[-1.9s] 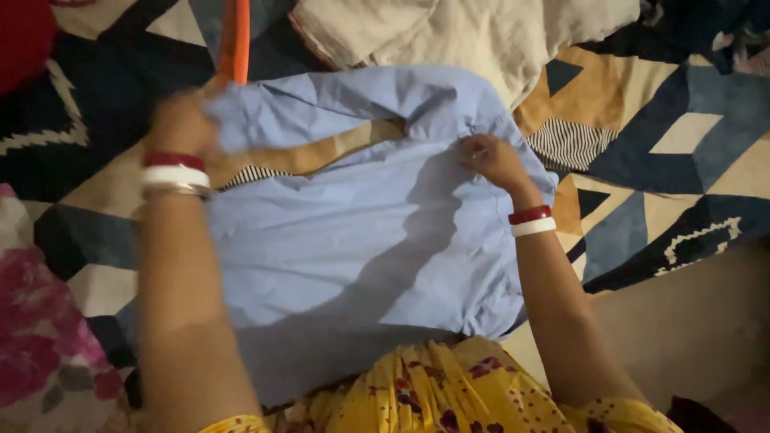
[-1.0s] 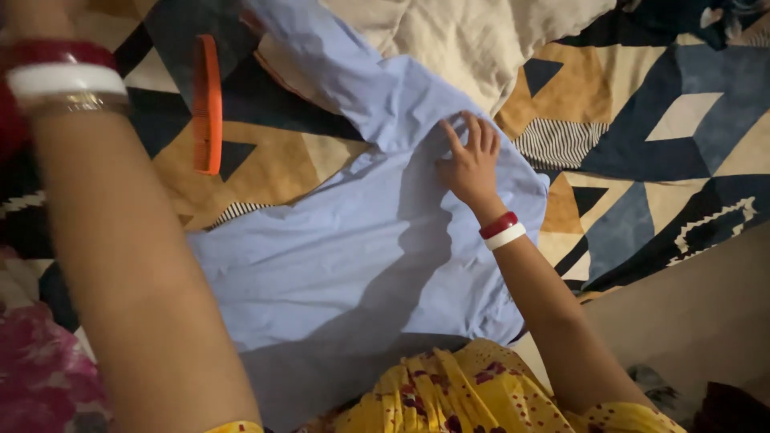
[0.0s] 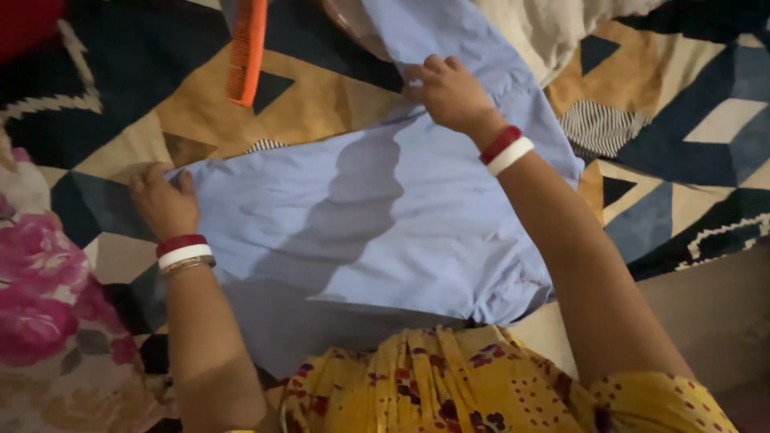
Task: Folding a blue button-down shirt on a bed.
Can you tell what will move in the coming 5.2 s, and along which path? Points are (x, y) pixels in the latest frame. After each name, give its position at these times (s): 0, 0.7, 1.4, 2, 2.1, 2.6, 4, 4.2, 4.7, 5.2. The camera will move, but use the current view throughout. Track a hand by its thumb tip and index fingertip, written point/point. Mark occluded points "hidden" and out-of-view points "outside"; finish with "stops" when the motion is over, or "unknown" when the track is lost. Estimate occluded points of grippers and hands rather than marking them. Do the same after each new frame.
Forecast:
blue button-down shirt: (379, 223) (377, 214) (376, 199) (366, 205) (365, 217) (365, 216) (374, 215) (364, 216) (356, 206) (357, 212)
left hand: (181, 171)/(166, 165) (283, 187)/(254, 165) (297, 226)/(259, 200) (286, 287)/(231, 277) (286, 291)/(238, 286) (274, 329)/(251, 333) (321, 318)/(287, 289) (266, 326)/(222, 317) (280, 324)/(240, 312) (282, 323)/(238, 311)
right hand: (431, 89)/(416, 85) (388, 180)/(395, 142) (440, 205)/(463, 165) (508, 262)/(550, 235) (511, 247)/(549, 230) (521, 298)/(530, 299) (490, 269)/(522, 245) (555, 297)/(582, 298) (526, 300)/(523, 300) (515, 300)/(517, 297)

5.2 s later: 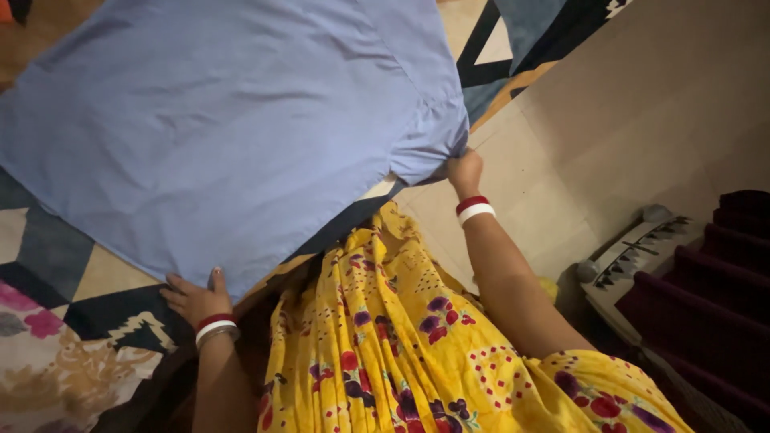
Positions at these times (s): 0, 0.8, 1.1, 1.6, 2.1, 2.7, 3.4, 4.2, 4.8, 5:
blue button-down shirt: (241, 120) (242, 122) (237, 124) (231, 126) (244, 114) (225, 92) (185, 109) (228, 92) (224, 102) (226, 94)
left hand: (219, 268)/(165, 275) (221, 269)/(165, 276) (214, 279)/(198, 289) (221, 291)/(232, 292) (166, 277)/(180, 263) (141, 184)/(137, 175) (240, 64)/(246, 48) (99, 121)/(169, 60) (114, 219)/(74, 200) (110, 199)/(93, 202)
right hand: (455, 156)/(457, 151) (467, 152)/(464, 156) (445, 196)/(449, 190) (452, 213)/(452, 210) (551, 75)/(524, 73) outside outside (385, 20)/(359, 26) (400, 30)/(386, 15) (418, 2)/(395, 23)

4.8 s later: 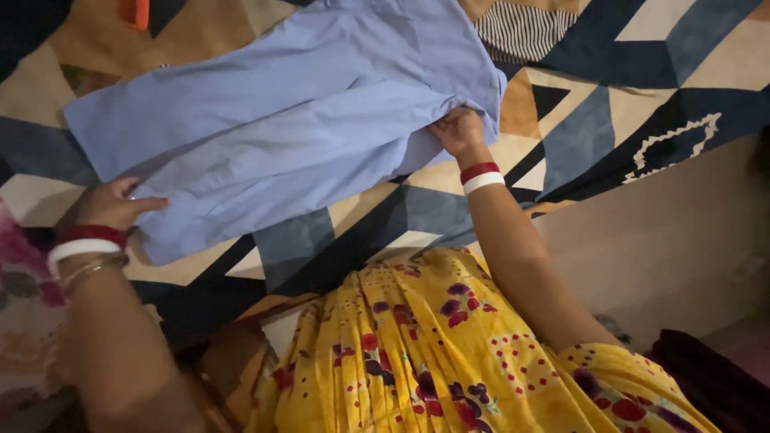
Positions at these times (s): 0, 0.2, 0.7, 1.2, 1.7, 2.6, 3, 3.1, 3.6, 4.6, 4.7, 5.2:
blue button-down shirt: (295, 132) (298, 127) (292, 123) (291, 128) (298, 125) (282, 124) (287, 138) (282, 138) (271, 114) (279, 115) (279, 115) (291, 94)
left hand: (168, 203)/(138, 180) (166, 188)/(147, 188) (150, 179)/(150, 181) (170, 191)/(162, 202) (188, 183)/(167, 177) (375, 123)/(360, 87) (254, 207)/(207, 186) (241, 216)/(191, 199) (178, 206)/(143, 220) (247, 197)/(204, 178) (239, 194)/(196, 174) (139, 93)/(119, 52)
right hand: (449, 113)/(440, 100) (469, 95)/(446, 107) (458, 109)/(453, 111) (459, 110)/(464, 121) (443, 113)/(453, 99) (409, 132)/(405, 101) (379, 144)/(394, 91) (378, 146)/(392, 94) (376, 164)/(388, 118) (365, 167)/(371, 123) (369, 159)/(374, 117) outside

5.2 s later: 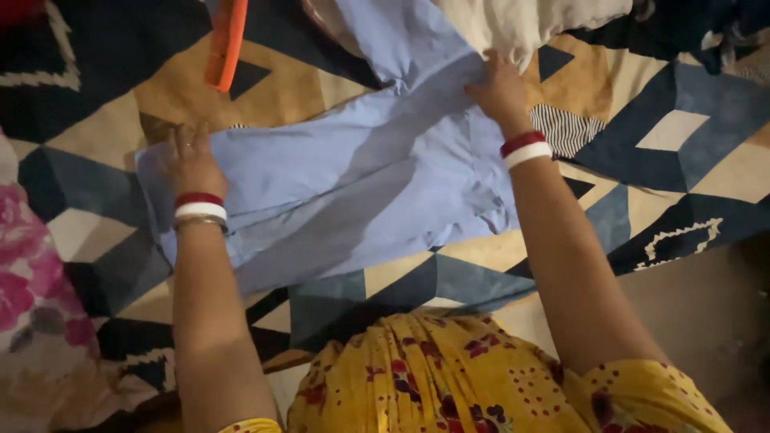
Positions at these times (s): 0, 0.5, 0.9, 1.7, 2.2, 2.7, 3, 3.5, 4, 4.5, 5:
blue button-down shirt: (349, 180) (375, 186) (374, 215) (365, 213) (383, 211) (366, 204) (372, 210) (366, 209) (358, 216) (359, 216) (419, 202)
left hand: (212, 163)/(206, 127) (196, 186)/(193, 176) (208, 253)/(207, 239) (410, 98)/(434, 79) (307, 13)/(303, 11) (243, 399)/(256, 370) outside/(343, 424) (214, 225)/(199, 211) (193, 222)/(184, 217) (223, 228)/(161, 232) (347, 257)/(321, 217)
right hand: (465, 90)/(483, 60) (498, 96)/(497, 87) (515, 164)/(514, 151) (485, 182)/(493, 165) (487, 197)/(490, 188) (492, 194)/(481, 186) (494, 202)/(479, 195) (489, 175)/(487, 172) (486, 174)/(484, 169) (399, 241)/(403, 203) (422, 188)/(376, 193)

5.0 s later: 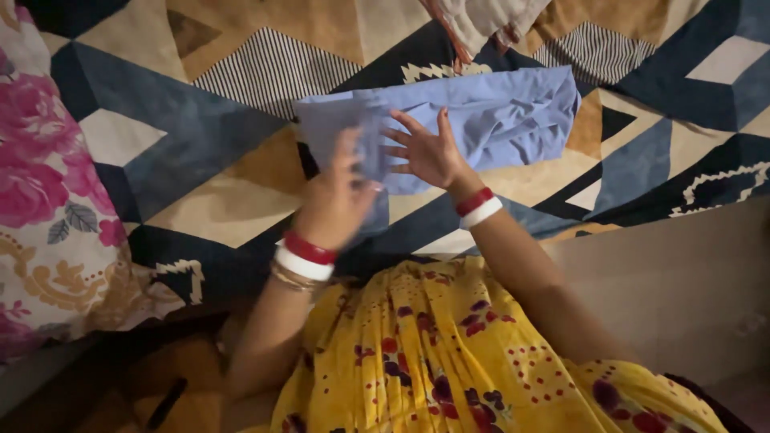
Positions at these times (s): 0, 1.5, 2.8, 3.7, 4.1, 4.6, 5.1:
blue button-down shirt: (439, 126) (437, 126) (515, 115) (456, 156) (459, 156) (467, 153) (466, 156)
left hand: (359, 181)/(332, 138) (336, 154)/(322, 142) (413, 201)/(412, 174) (395, 196)/(384, 171) (427, 191)/(439, 170) (441, 127)/(437, 117) (467, 89)/(453, 90)
right hand: (442, 110)/(392, 117) (371, 219)/(377, 160) (548, 148)/(551, 134) (475, 198)/(489, 179) (470, 192)/(469, 195) (511, 170)/(501, 169) (529, 136)/(520, 144)

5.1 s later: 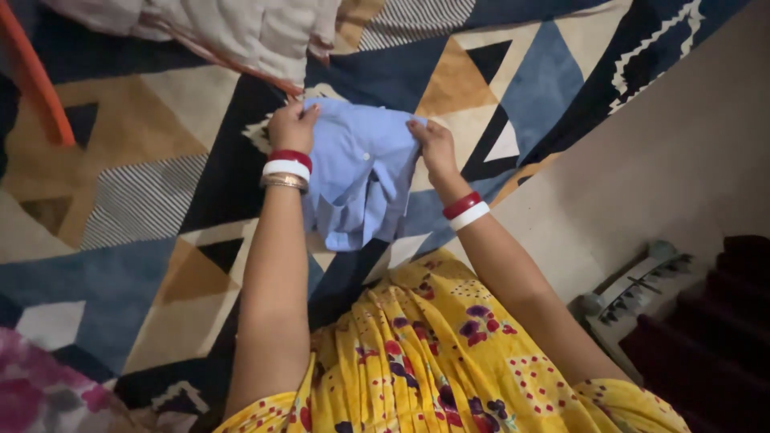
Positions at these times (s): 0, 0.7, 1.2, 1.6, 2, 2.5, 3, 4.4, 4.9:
blue button-down shirt: (361, 168) (356, 177) (351, 174) (358, 182) (360, 181) (364, 174) (333, 222) (280, 228) (293, 218)
left hand: (323, 106)/(314, 111) (316, 119)/(311, 126) (302, 112)/(293, 119) (335, 192)/(327, 162) (326, 202)/(317, 167) (332, 203)/(305, 192) (233, 294)/(251, 211) (178, 327)/(138, 325) (296, 250)/(237, 243)
right hand: (408, 118)/(406, 128) (373, 127)/(371, 118) (380, 122)/(378, 112) (354, 192)/(350, 148) (380, 172)/(376, 136) (407, 185)/(400, 183) (373, 249)/(343, 259) (362, 231)/(350, 199) (389, 184)/(364, 143)

